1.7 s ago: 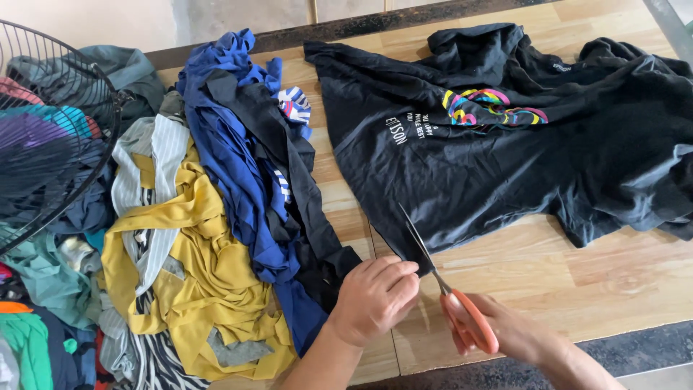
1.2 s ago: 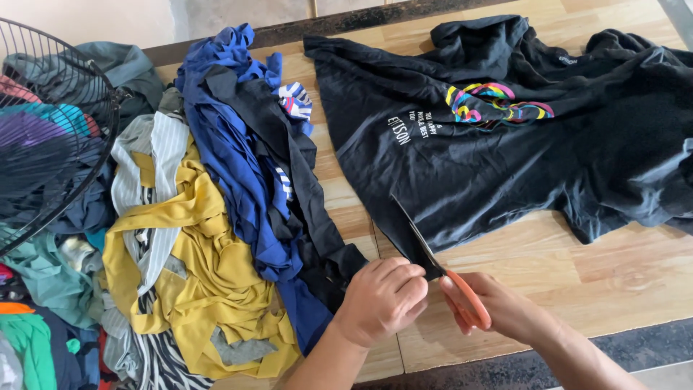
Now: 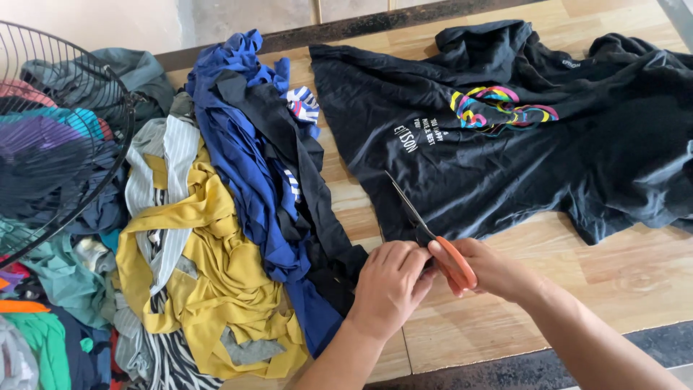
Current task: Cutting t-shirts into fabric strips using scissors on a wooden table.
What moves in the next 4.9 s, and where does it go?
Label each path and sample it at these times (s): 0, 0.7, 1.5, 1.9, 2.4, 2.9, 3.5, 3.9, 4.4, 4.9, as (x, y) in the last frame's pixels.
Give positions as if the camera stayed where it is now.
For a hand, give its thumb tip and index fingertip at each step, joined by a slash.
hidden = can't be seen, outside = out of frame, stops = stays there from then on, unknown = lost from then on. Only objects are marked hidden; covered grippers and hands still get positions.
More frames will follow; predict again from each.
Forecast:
orange-handled scissors: (430, 236) (443, 251) (430, 235) (420, 225) (419, 224) (419, 219) (403, 205) (401, 202) (393, 191) (387, 178)
left hand: (433, 274)/(426, 256) (441, 282)/(440, 277) (452, 300)/(459, 285) (451, 304)/(452, 295) (401, 246)/(392, 220) (404, 237)/(404, 235) (411, 244)/(409, 240) (412, 248)/(411, 241) (416, 250)/(413, 246) (417, 254)/(412, 256)
right hand: (432, 243)/(450, 279) (444, 255)/(466, 291) (429, 246)/(450, 272) (419, 235)/(446, 262) (423, 227)/(446, 260) (417, 226)/(445, 255) (401, 209)/(426, 244) (394, 207)/(420, 242) (388, 196)/(415, 229) (383, 181)/(410, 216)

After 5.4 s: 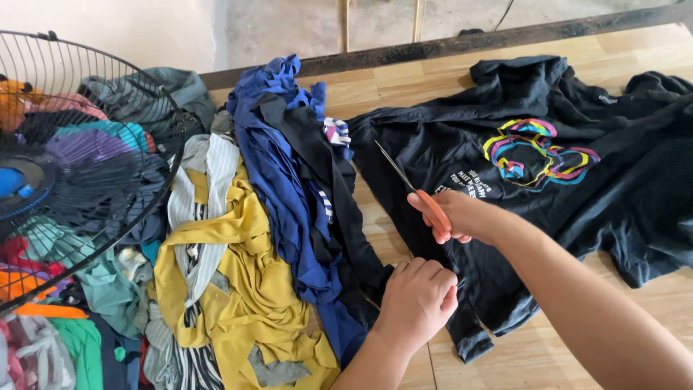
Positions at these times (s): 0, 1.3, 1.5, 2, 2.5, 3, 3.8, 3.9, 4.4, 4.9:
orange-handled scissors: (415, 192) (578, 205) (584, 206) (471, 185) (480, 215) (459, 228) (468, 290) (462, 279) (444, 256) (441, 260)
black t-shirt with colorful print: (554, 177) (586, 209) (582, 222) (598, 229) (586, 225) (586, 222) (572, 215) (570, 217) (565, 216) (571, 216)
black fabric strip: hidden (426, 255) (416, 285) (421, 294) (425, 301) (422, 292) (424, 283) stops
left hand: (451, 289)/(444, 291) (437, 279)/(439, 271) (469, 315)/(457, 312) (393, 217)/(382, 216) (363, 213)/(366, 208) (387, 225)/(385, 192) (386, 227)/(372, 186) (391, 227)/(375, 182) (399, 231)/(371, 180) (398, 229)/(365, 175)
right hand: (409, 195)/(436, 228) (560, 225)/(551, 223) (579, 233)/(553, 231) (476, 216)/(458, 227) (469, 243)/(487, 236) (463, 246)/(492, 255) (480, 317)/(482, 328) (476, 293)/(477, 315) (452, 270)/(452, 292) (444, 273)/(443, 292)

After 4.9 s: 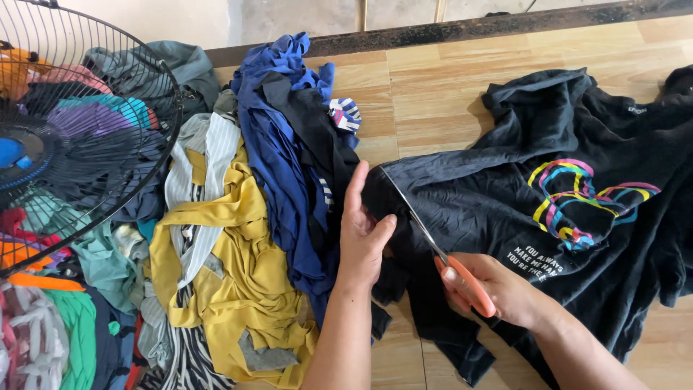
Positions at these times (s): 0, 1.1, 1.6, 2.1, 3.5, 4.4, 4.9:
orange-handled scissors: (442, 255) (431, 255) (433, 254) (439, 245) (567, 172) outside (592, 232)
black t-shirt with colorful print: (585, 217) (583, 220) (583, 218) (582, 220) (605, 217) (581, 197) (581, 183)
black fabric strip: (420, 280) (418, 283) (417, 283) (420, 291) (353, 211) (339, 201) (339, 201)
left hand: (398, 220)/(367, 163) (393, 203)/(395, 190) (397, 205)/(404, 198) (413, 210)/(427, 205) (288, 88)/(277, 92) (383, 123)/(378, 118) (487, 159)/(453, 115)
right hand: (443, 269)/(442, 288) (432, 275)/(439, 296) (434, 272)/(436, 291) (449, 274)/(432, 283) (540, 180)/(527, 174) (683, 216)/(627, 215) (584, 258)/(569, 273)

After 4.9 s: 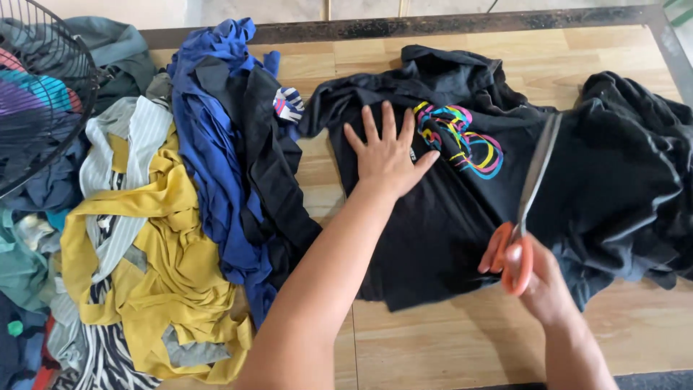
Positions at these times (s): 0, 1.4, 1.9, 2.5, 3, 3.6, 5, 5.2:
orange-handled scissors: (520, 225) (499, 137) (441, 247) (458, 278) (450, 316) (441, 357) (438, 352) (430, 339)
black t-shirt with colorful print: (514, 179) (493, 174) (494, 185) (494, 186) (496, 177) (492, 183) stops
left hand: (432, 153)/(402, 108) (370, 170)/(342, 136) (387, 200)/(367, 157) (364, 315)/(357, 295) (387, 307)/(384, 303) (388, 322)/(391, 316) (396, 324)/(404, 315) (397, 327)/(404, 318)
right hand: (511, 250)/(500, 264) (469, 147)/(484, 151) (439, 266)/(419, 269) (467, 311)/(441, 317) unknown

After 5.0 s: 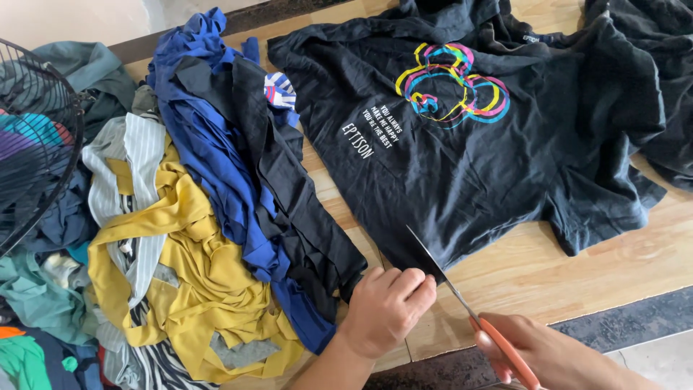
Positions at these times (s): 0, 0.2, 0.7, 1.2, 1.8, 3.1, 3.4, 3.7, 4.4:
orange-handled scissors: (472, 314) (461, 303) (451, 285) (444, 271) (429, 247) (398, 186) (395, 178) (402, 194) (393, 187)
left hand: (425, 296)/(430, 286) (426, 299)/(431, 288) (426, 301)/(433, 289) (433, 309)/(433, 305) (440, 310)/(441, 307) (407, 260)/(401, 253) (417, 243)/(408, 223) (429, 262)/(432, 251) (436, 273)/(435, 268)
right hand: (473, 334)/(490, 355) (463, 318)/(491, 347) (454, 297)/(479, 330) (443, 283)/(463, 312) (426, 258)/(448, 289) (398, 191)/(427, 229) (398, 181)/(439, 226) (403, 199)/(441, 238) (394, 194)/(421, 227)

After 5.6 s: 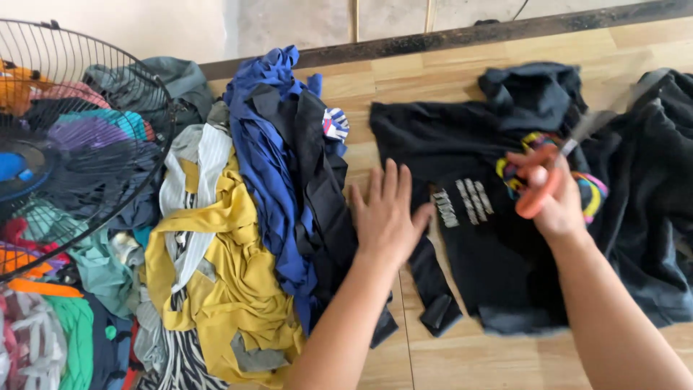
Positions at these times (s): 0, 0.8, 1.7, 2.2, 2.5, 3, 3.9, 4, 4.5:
orange-handled scissors: (563, 152) (497, 164) (479, 261) (453, 245) (452, 227) (440, 216) (444, 209) (455, 220) (454, 247)
black t-shirt with colorful print: (547, 200) (570, 217) (578, 221) (572, 220) stops
left hand: (428, 203)/(398, 164) (423, 169)/(403, 132) (435, 249)/(433, 239) (436, 251)/(434, 243) (442, 257)/(439, 247) (444, 260)/(439, 256) (423, 220)/(399, 196) (390, 187)/(366, 167) (365, 172)/(370, 186)
right hand: (530, 170)/(526, 163) (485, 180)/(479, 201) (483, 271)/(502, 316) (457, 248)/(480, 288) (453, 234)/(473, 277) (440, 224)/(461, 265) (449, 221)/(460, 252) (457, 226)/(466, 255) (457, 265)/(475, 282)

